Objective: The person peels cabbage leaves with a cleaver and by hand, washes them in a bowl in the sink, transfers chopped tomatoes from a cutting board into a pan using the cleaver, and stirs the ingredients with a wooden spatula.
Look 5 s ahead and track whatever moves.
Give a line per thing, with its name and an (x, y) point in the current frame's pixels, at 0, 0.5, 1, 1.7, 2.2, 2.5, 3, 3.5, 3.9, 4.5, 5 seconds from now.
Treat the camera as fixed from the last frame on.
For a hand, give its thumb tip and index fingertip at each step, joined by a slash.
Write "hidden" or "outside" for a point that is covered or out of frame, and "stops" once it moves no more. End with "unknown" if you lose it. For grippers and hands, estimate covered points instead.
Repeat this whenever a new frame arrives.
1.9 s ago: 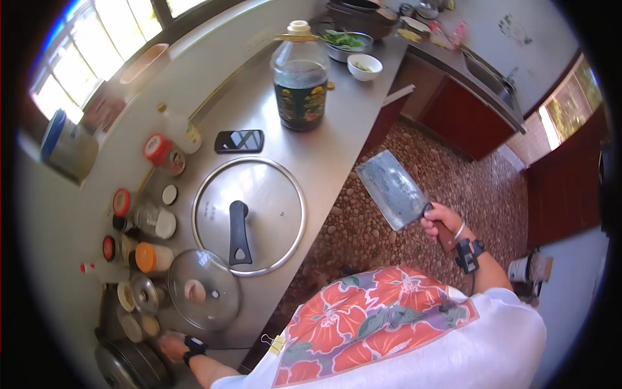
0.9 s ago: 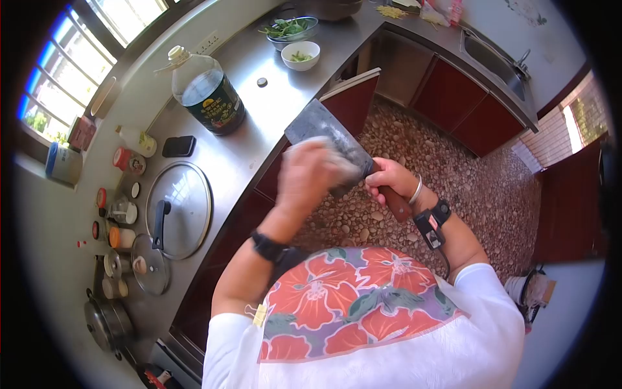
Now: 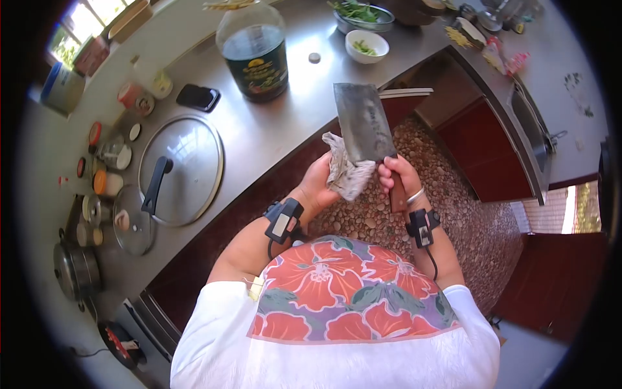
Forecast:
cleaver with wooden handle: (368, 135) (321, 91) (316, 76) stops
gray dishcloth: (347, 173) (292, 149) (340, 132) (437, 52) (437, 49) (440, 43) (432, 41) (431, 41) (431, 41) (431, 41) (424, 45)
dark ladle with steel handle: hidden hidden (510, 19) (510, 19) (510, 19) (510, 19) (510, 19) (515, 21) (515, 16) (486, 17) (424, 13)
left hand: (340, 145)/(360, 146) (288, 159)/(293, 142) (340, 132)/(343, 127) (436, 44)/(431, 44) (439, 53)/(437, 45) (442, 47)/(439, 39) (433, 44)/(430, 34) (435, 42)/(432, 31) (435, 41)/(432, 31) (431, 46)/(429, 35) (424, 50)/(422, 38)
right hand: (388, 159)/(386, 162) (316, 100)/(313, 108) (372, 136)/(367, 135) (507, 87)/(503, 85) (492, 39)/(488, 38) outside (513, 16)/(513, 17) (517, 17)/(518, 19) (522, 7)/(521, 7) (489, 4)/(488, 4) (436, 11)/(432, 11)

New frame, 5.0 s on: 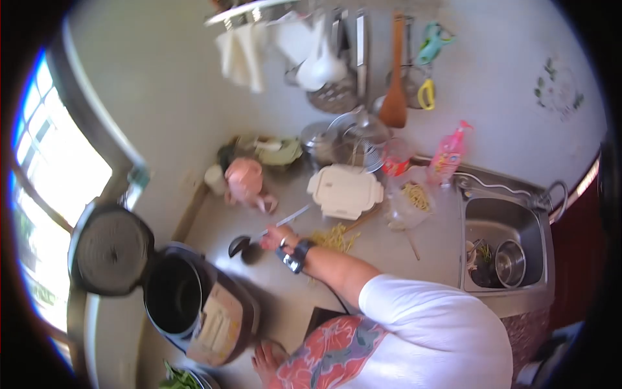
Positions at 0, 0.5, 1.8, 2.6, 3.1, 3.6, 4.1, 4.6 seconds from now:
dark ladle with steel handle: (259, 236) (275, 220) (275, 220) hidden hidden hidden hidden hidden
wooden spatula: (396, 83) (390, 79) (279, 165) hidden hidden hidden hidden hidden
right hand: (266, 227)/(262, 231) (397, 67)/(405, 60) (249, 188)/(234, 183) unknown

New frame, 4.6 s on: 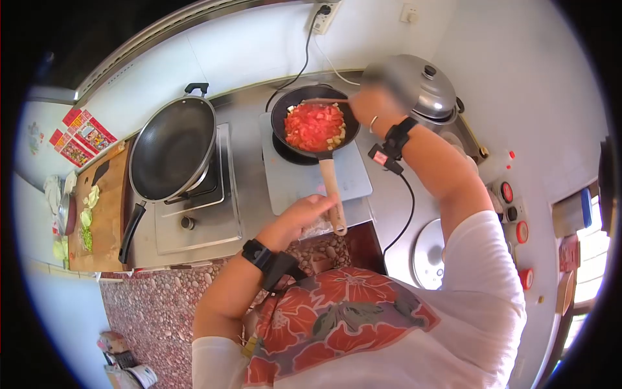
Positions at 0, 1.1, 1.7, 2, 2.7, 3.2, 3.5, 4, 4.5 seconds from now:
gray dishcloth: (317, 227) (274, 225) (273, 223) (274, 221) (274, 220) (272, 219) stops
wooden spatula: (332, 100) (323, 125) (325, 122) (335, 128) (312, 128) (345, 116) (322, 104) (328, 96) (323, 128)
left hand: (332, 195)/(335, 203) (281, 206)/(283, 209) (279, 205)/(281, 207) (278, 205)/(280, 205) (277, 205)/(279, 205) (275, 202)/(277, 201) stops
right hand: (358, 108)/(360, 108) (377, 114)/(364, 119) (362, 117)/(356, 118) (375, 114)/(365, 116) (352, 118)/(347, 120) (390, 97)/(379, 102) (361, 98)/(358, 99) (363, 93)/(356, 95) (366, 114)/(354, 117)

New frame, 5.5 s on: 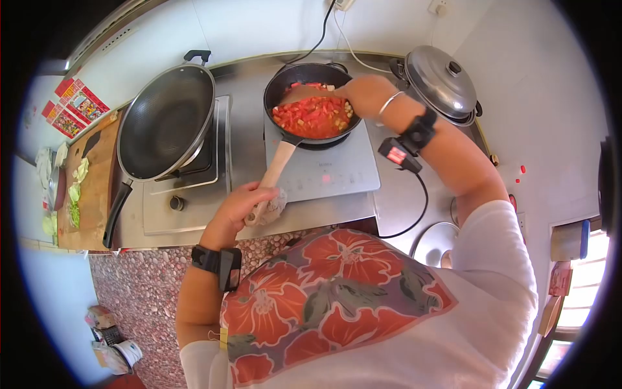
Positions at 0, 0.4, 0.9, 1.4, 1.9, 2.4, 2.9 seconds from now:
gray dishcloth: (270, 207) (270, 207) (271, 204) (283, 234) (368, 201) (389, 204) (392, 195)
wooden spatula: (318, 93) (346, 96) (336, 107) (348, 110) stops
left hand: (275, 190)/(277, 190) (275, 190)/(276, 189) (265, 177)/(275, 187) (274, 219)/(286, 217) (198, 233)/(210, 228) (174, 271)/(180, 266) (212, 350)/(213, 346)
right hand: (358, 98)/(348, 96) (389, 106)/(370, 100) (383, 125)/(372, 106) (283, 238)/(277, 212) (376, 214)/(365, 199) (405, 205)/(408, 190) (399, 192)/(404, 179)

